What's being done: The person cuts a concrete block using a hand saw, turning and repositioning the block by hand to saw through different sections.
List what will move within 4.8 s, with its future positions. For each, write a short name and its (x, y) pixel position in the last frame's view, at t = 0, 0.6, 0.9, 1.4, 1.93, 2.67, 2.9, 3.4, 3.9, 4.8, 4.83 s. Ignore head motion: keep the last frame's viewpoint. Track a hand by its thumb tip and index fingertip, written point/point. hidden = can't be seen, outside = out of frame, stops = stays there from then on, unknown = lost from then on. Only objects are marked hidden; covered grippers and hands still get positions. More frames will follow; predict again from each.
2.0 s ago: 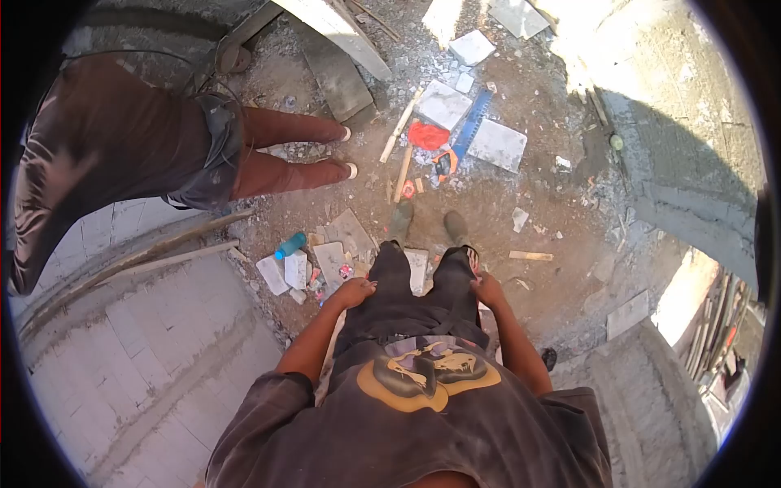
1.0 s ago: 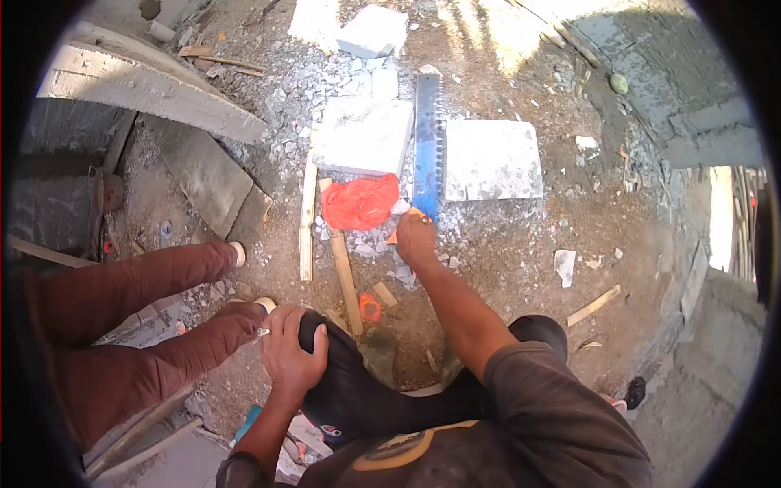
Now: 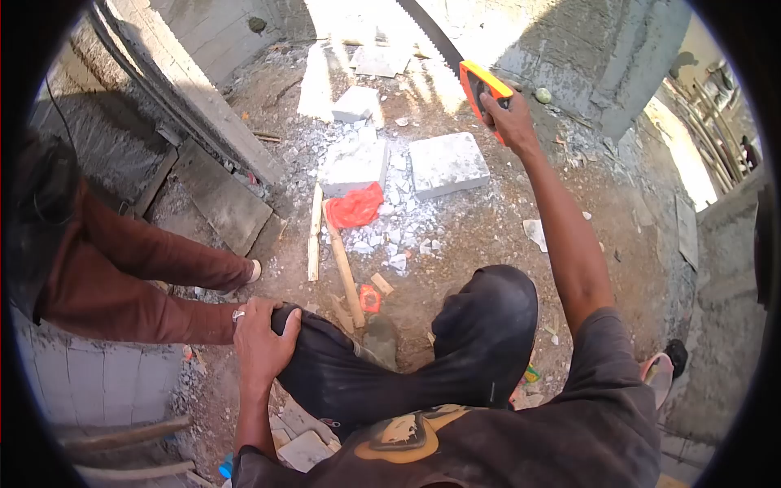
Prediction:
hand saw with orange and yellow handle: (449, 55) (468, 158) (466, 157) (463, 157) (477, 137) (494, 168) (497, 165) (501, 175) (506, 180) (508, 176) (509, 173)
white rectangular concrete block: (448, 163) (448, 163) (448, 163) (452, 162) (447, 168) (454, 169) (451, 166) (426, 162) (404, 137) (436, 166) (436, 166)
left hand: (294, 315)/(277, 306) (364, 189)/(352, 180) (410, 187)/(396, 166) (439, 144)/(432, 139) (428, 152)/(408, 150) (430, 154)/(412, 158) (460, 168)/(444, 140) (473, 162)/(476, 150) (391, 118)/(387, 102) (436, 176)/(423, 138) (443, 173)/(429, 138)
right hand: (480, 98)/(482, 96) (480, 202)/(485, 199) (479, 212)/(482, 211) (488, 246)/(491, 244) (497, 196)/(500, 194) (502, 224)/(505, 222) (506, 221)/(510, 219) (511, 231)/(512, 229) (505, 230)/(505, 229) (509, 231)/(512, 232) (509, 230)/(512, 232)

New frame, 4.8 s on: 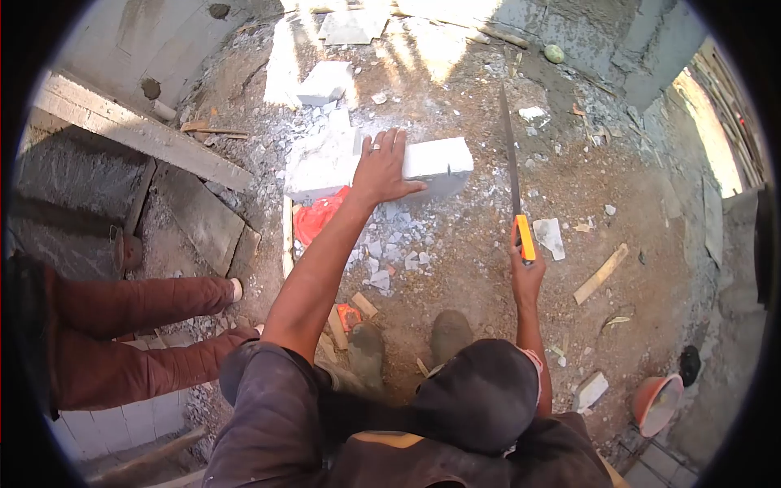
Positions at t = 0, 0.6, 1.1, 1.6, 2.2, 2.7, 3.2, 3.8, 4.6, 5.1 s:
hand saw with orange and yellow handle: (514, 178) (470, 183) (476, 197) (477, 208) (467, 169) (490, 228) (482, 216) (471, 217) (466, 200) (477, 243)
white rectangular concrete block: (412, 170) (406, 171) (413, 169) (403, 166) (405, 170) (403, 166) (398, 169) (388, 169) stops
left hand: (422, 179)/(400, 132) (453, 147)/(434, 139) (453, 144)/(434, 140) (446, 129)/(431, 132) (449, 190)/(432, 134) (445, 170)/(426, 136) (438, 168)/(414, 138) (427, 162)/(404, 136) (434, 178)/(417, 145) (434, 177)/(414, 147)
right hand: (514, 247)/(517, 249) (478, 275)/(484, 279) (480, 295)/(490, 271) (494, 317)/(505, 292) (504, 243)/(510, 213) (525, 348)/(541, 317) (529, 327)/(538, 299) (518, 334)/(526, 306) (514, 300)/(519, 275) (517, 367)/(529, 341)

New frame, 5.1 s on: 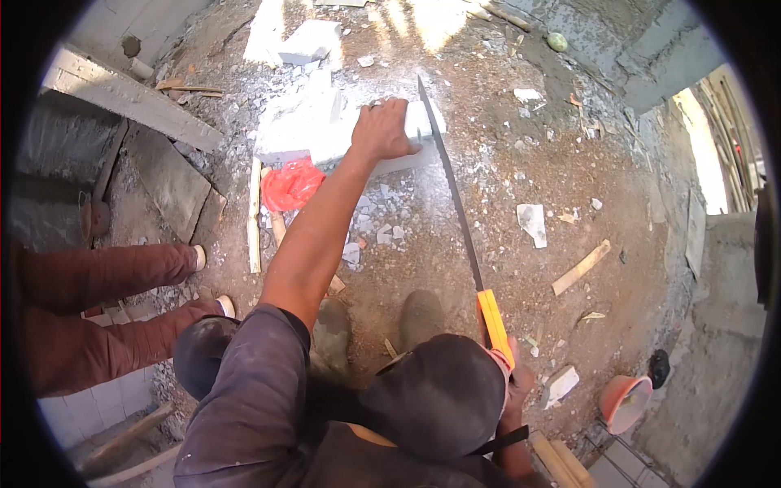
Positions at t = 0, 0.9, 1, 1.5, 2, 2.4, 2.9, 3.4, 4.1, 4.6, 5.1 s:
hand saw with orange and yellow handle: (463, 222) (438, 142) (457, 198) (438, 151) (431, 143) (444, 185) (459, 227) (459, 237) (442, 189) (454, 230) (452, 229)
white rectangular concrete block: (373, 135) (372, 148) (372, 144) (371, 150) (367, 150) stops
left hand: (419, 146)/(401, 111) (419, 158)/(399, 120) (415, 149)/(395, 113) (417, 158)/(397, 122) (410, 157)/(387, 122) (413, 158)/(397, 121) (413, 154)/(396, 119) (408, 146)/(388, 113) stops
right hand: (497, 361)/(511, 334) (474, 227)/(481, 197) (497, 318)/(505, 290) (477, 254)/(485, 224) (460, 218)/(468, 188) (479, 287)/(485, 262) (491, 349)/(494, 330) (488, 363)/(498, 339) (476, 294)/(487, 267) (484, 339)/(491, 319) (491, 325)/(480, 322)

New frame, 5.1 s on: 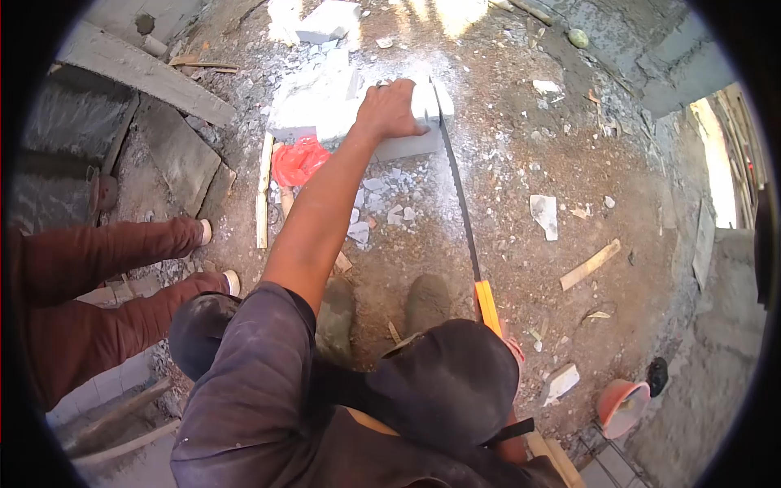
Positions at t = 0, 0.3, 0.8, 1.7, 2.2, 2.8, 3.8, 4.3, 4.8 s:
hand saw with orange and yellow handle: (465, 213) (443, 126) (458, 184) (458, 172) (456, 152) (458, 168) (453, 160) (452, 113) (452, 154)
white rectangular concrete block: (382, 122) (379, 128) (380, 124) (395, 122) (388, 118) (384, 120) (391, 132) (393, 106) (386, 115)
left hand: (425, 132)/(409, 94) (428, 141)/(413, 101) (425, 135)/(410, 96) (427, 132)/(414, 90) (421, 127)/(404, 87) (418, 126)/(402, 89) (425, 150)/(421, 102) (438, 111)/(419, 73) (448, 94)/(425, 88)
right hand: (497, 314)/(487, 310) (462, 199)/(473, 174) (481, 301)/(490, 277) (472, 272)/(479, 244) (471, 244)/(479, 217) (476, 257)/(484, 229) (454, 247)/(467, 221) (475, 200)/(482, 180) (472, 261)/(484, 233)

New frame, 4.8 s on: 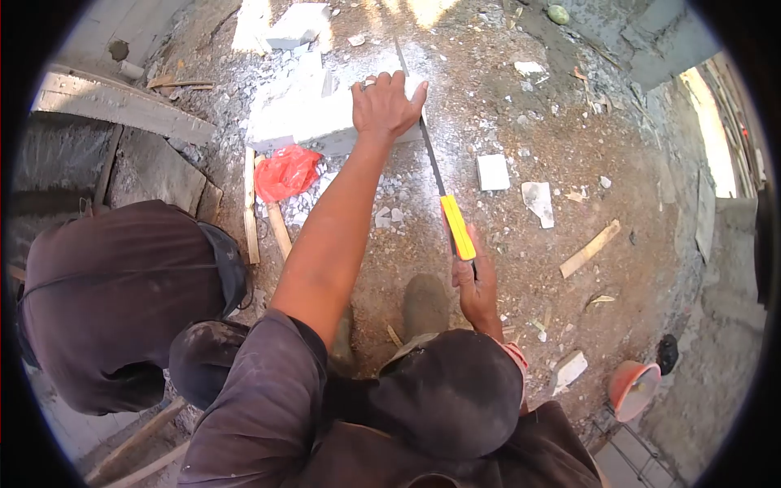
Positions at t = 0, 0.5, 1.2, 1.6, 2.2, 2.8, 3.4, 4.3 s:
hand saw with orange and yellow handle: (431, 152) (423, 126) (428, 152) (418, 134) (441, 200) (438, 186) (431, 161) (430, 188)
white rectangular concrete block: (359, 118) (354, 122) (357, 126) (349, 129) (355, 128) (358, 137) (358, 135) (345, 125)
left hand: (421, 88)/(397, 85) (421, 99)/(395, 89) (413, 95)/(389, 89) (411, 97)/(389, 90) (416, 103)/(395, 95) (412, 112)/(389, 101) (407, 110)/(384, 99) (396, 97)/(376, 92)
right hand: (461, 263)/(472, 231) (446, 213)/(455, 185) (456, 242)/(466, 213) (440, 211)/(451, 180) (465, 296)/(476, 268) (457, 293)/(469, 262) (452, 247)/(461, 219) (462, 291)/(469, 264)

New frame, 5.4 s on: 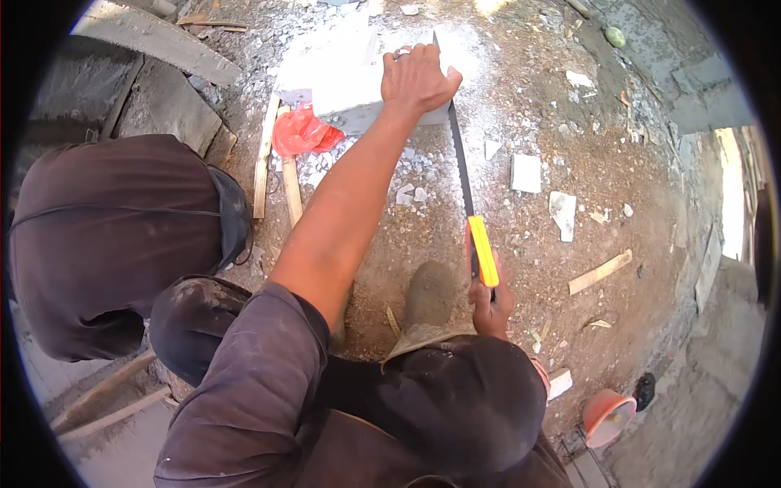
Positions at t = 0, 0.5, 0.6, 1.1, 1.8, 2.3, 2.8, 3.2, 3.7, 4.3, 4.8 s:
hand saw with orange and yellow handle: (464, 173) (455, 130) (462, 179) (463, 148) (463, 214) (461, 149) (464, 135) (462, 132) (464, 152) (458, 130) (461, 167)
white rectangular concrete block: (381, 91) (377, 93) (379, 87) (394, 96) (397, 96) (395, 98) (402, 92) (401, 94) (393, 91) stops
right hand: (478, 277)/(491, 251) (473, 233)/(487, 207) (477, 291)/(491, 265) (472, 238)/(488, 211) (468, 320)/(482, 296) (454, 245)/(474, 218) (457, 222)/(479, 194) (461, 223)/(479, 195) (470, 246)/(485, 219) (463, 214)/(478, 187) (465, 259)/(479, 232)

